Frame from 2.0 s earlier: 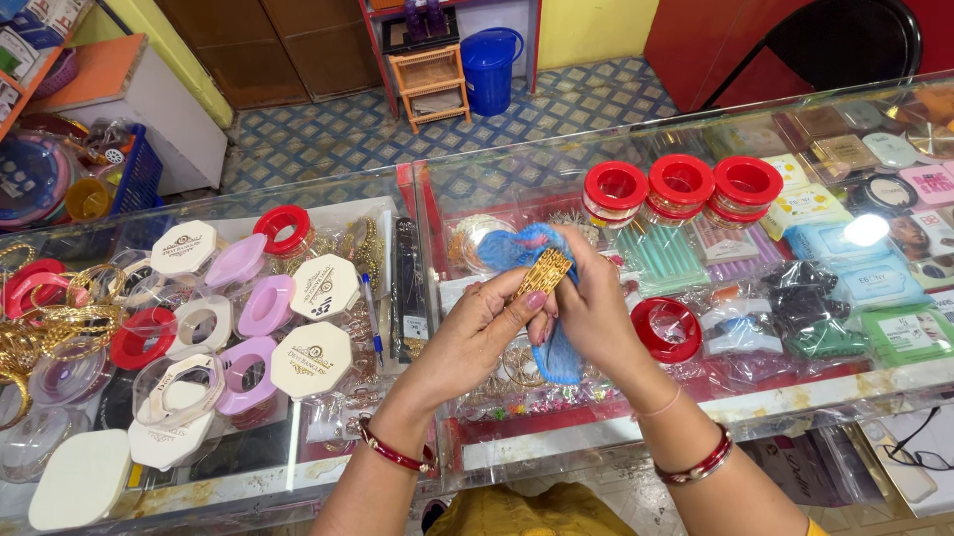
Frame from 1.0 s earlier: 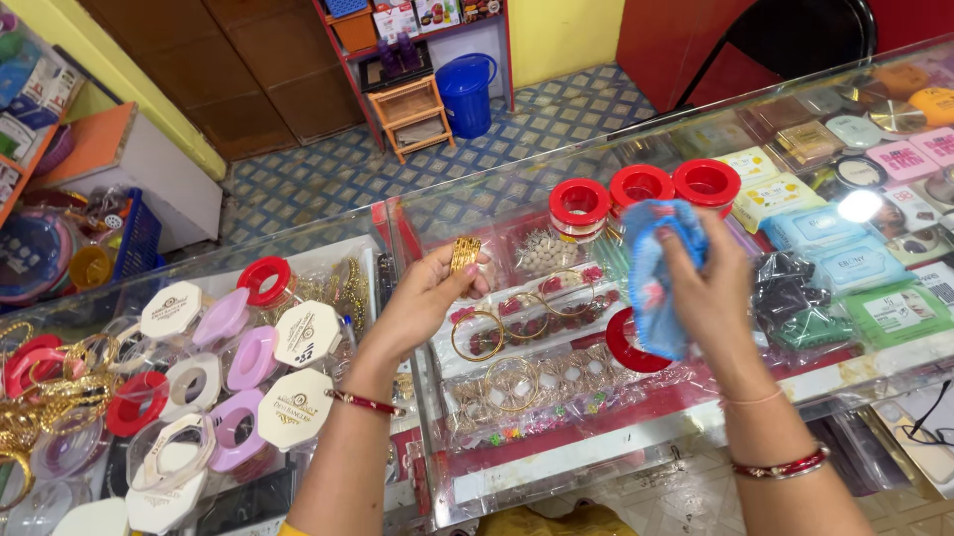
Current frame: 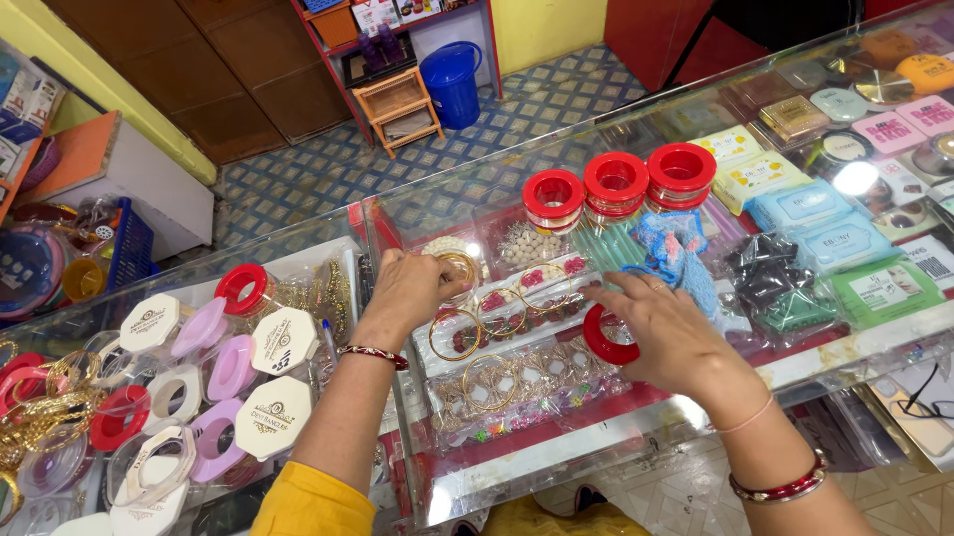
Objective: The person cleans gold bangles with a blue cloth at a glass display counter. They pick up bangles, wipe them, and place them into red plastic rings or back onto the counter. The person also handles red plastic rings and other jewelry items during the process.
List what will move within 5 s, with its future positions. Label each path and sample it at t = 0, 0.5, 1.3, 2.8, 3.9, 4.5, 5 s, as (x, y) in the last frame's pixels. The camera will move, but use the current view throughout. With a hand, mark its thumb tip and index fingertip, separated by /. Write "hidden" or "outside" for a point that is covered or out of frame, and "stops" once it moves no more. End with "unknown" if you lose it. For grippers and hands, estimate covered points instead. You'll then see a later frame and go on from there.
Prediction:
small stack of patterned gold bangles: (455, 272) (457, 273) (458, 273) (508, 239) stops
red ring lid: (613, 333) (557, 314) (446, 263) (504, 228) stops
clear round bangle box: (456, 275) (456, 275) (458, 281) (510, 246) (516, 241) stops
left hand: (467, 290)/(456, 286) (460, 296)/(456, 278) (407, 271)/(410, 261) (506, 245)/(483, 214) (295, 350)/(273, 320) (40, 497)/(25, 464) outside
right hand: (619, 372)/(585, 283) (552, 354)/(532, 266) (442, 298)/(464, 253) (536, 260)/(519, 222) (364, 241)/(337, 228) (76, 437)/(74, 424) outside

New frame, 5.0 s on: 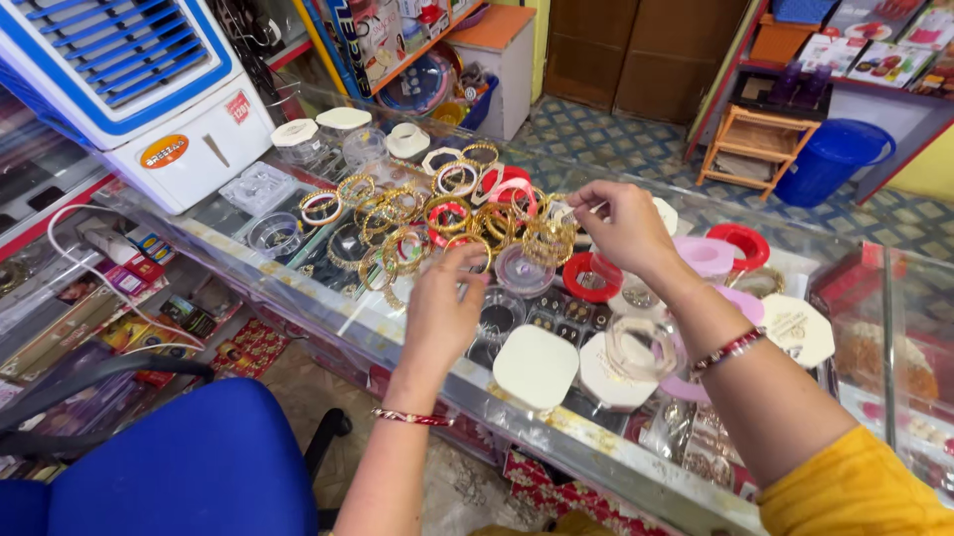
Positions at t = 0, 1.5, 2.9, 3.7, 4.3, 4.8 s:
red ring lid: (507, 183) (533, 148) (654, 229) outside outside outside
clear round bangle box: hidden hidden (639, 235) outside outside hidden
left hand: (477, 280)/(480, 248) (495, 209)/(502, 188) (671, 291)/(652, 205) outside (913, 461)/(943, 415) (852, 358)/(856, 285)
right hand: (578, 210)/(575, 202) (542, 146)/(553, 137) (637, 274)/(662, 223) outside outside outside

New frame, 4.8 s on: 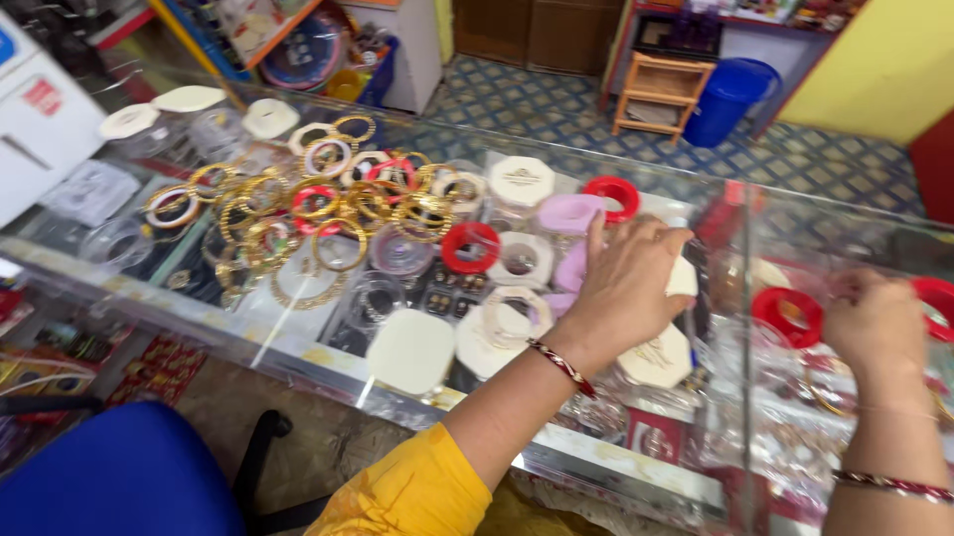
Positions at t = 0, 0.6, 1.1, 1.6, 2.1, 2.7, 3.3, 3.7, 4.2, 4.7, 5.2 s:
thick gold bangle: (340, 246) (340, 246) (340, 246) (340, 246) (340, 246) (340, 246) (340, 246) (340, 246) (347, 236) (243, 229) (243, 229)
left hand: (690, 303)/(688, 231) (211, 211)/(211, 180) (211, 215)/(204, 169) (216, 218)/(213, 177) (226, 196)/(227, 163) (299, 223)/(301, 213) (307, 265)/(304, 247) (282, 267)/(278, 233) (275, 259)/(269, 226) (272, 253)/(266, 241) (266, 252)/(259, 244)
right hand: (840, 295)/(833, 284) (339, 149)/(337, 145) (264, 166)/(272, 161) (264, 144)/(270, 141) (260, 128)/(256, 124) (410, 170)/(402, 155) (458, 235)/(449, 228) (459, 231)/(447, 227) (344, 290)/(324, 273) (306, 281)/(298, 261) (304, 275)/(297, 265)

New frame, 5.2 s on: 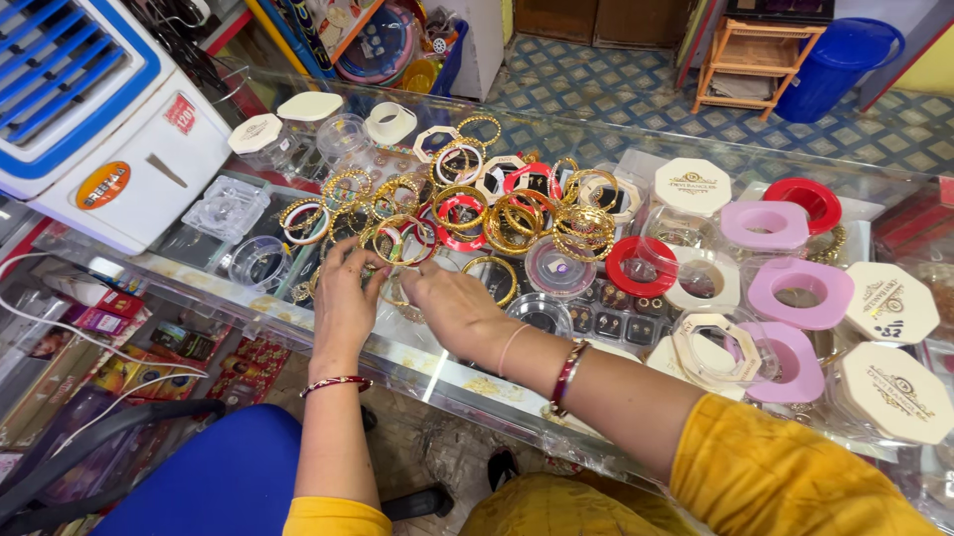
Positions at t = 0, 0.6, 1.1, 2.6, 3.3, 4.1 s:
bunch of thin gold bangles: (514, 222) (514, 222) (506, 225) (498, 220) (519, 204) (474, 220)
bunch of textured gold bangles: hidden hidden (490, 220) (388, 197) (394, 203) (395, 195)
left hand: (385, 272)/(378, 265) (511, 267)/(511, 246) (498, 222)/(491, 214) (411, 223)/(397, 196) (427, 250)/(416, 188) (446, 204)/(442, 205)
right hand: (430, 298)/(421, 287) (569, 188)/(566, 200) (578, 185)/(573, 197) (514, 210)/(523, 213) (506, 193)/(501, 191) (482, 264)/(477, 250)

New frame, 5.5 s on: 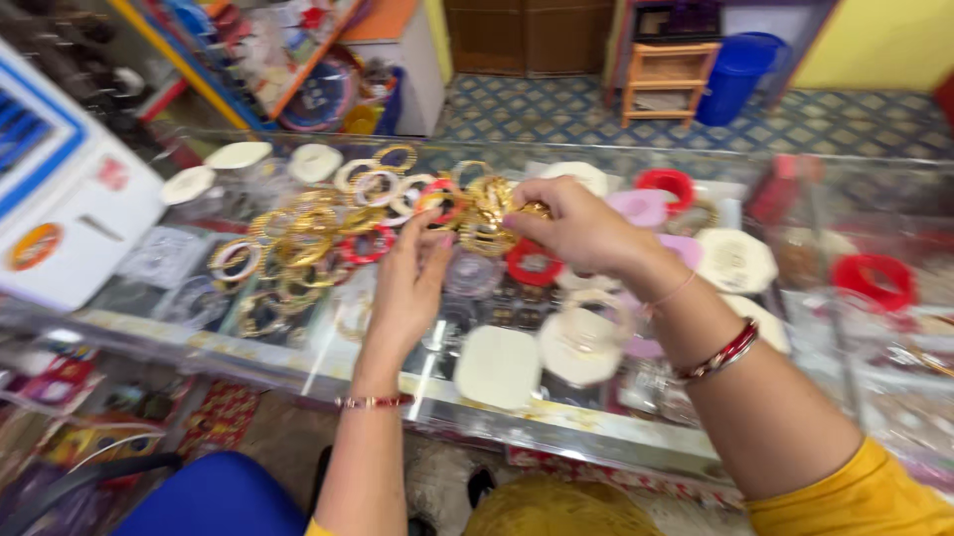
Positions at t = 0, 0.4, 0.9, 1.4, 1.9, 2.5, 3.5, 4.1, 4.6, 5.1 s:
bunch of thin gold bangles: (499, 208) (748, 272) outside outside outside outside outside outside outside outside
left hand: (446, 247)/(435, 215) (712, 304)/(674, 243) outside/(948, 310) outside outside outside outside outside outside outside
right hand: (503, 222)/(503, 229) (739, 294)/(741, 288) outside outside outside outside outside outside outside outside

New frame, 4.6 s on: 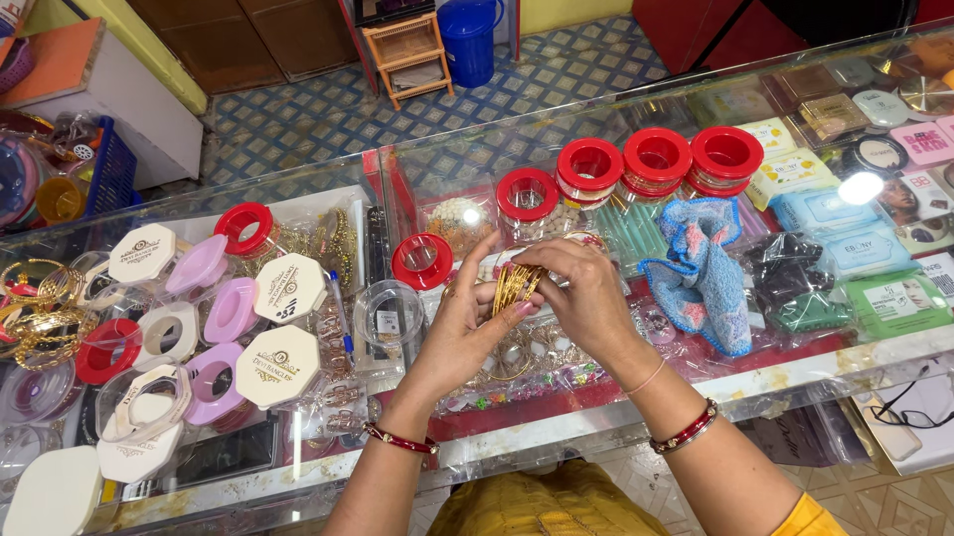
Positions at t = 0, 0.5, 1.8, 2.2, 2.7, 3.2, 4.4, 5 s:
blue cloth: (702, 272) (702, 272) (566, 274) (555, 256) (534, 233) (548, 279) (543, 281) (541, 305)
bunch of thin gold bangles: (517, 287) (562, 267) (574, 255) (553, 249) (534, 246) stops
left hand: (524, 304)/(497, 233) (508, 283)/(514, 248) (556, 241)/(533, 174) (552, 250)/(523, 181) (528, 232)/(528, 250) (522, 229)/(538, 254) (521, 243)/(541, 267) (524, 257)/(541, 277)
right hand: (535, 281)/(520, 259) (581, 255)/(569, 234) (574, 259)/(560, 217) (564, 241)/(560, 208) (552, 236)/(537, 202) (538, 240)/(525, 201) (539, 244)/(522, 211) (522, 252)/(506, 241)

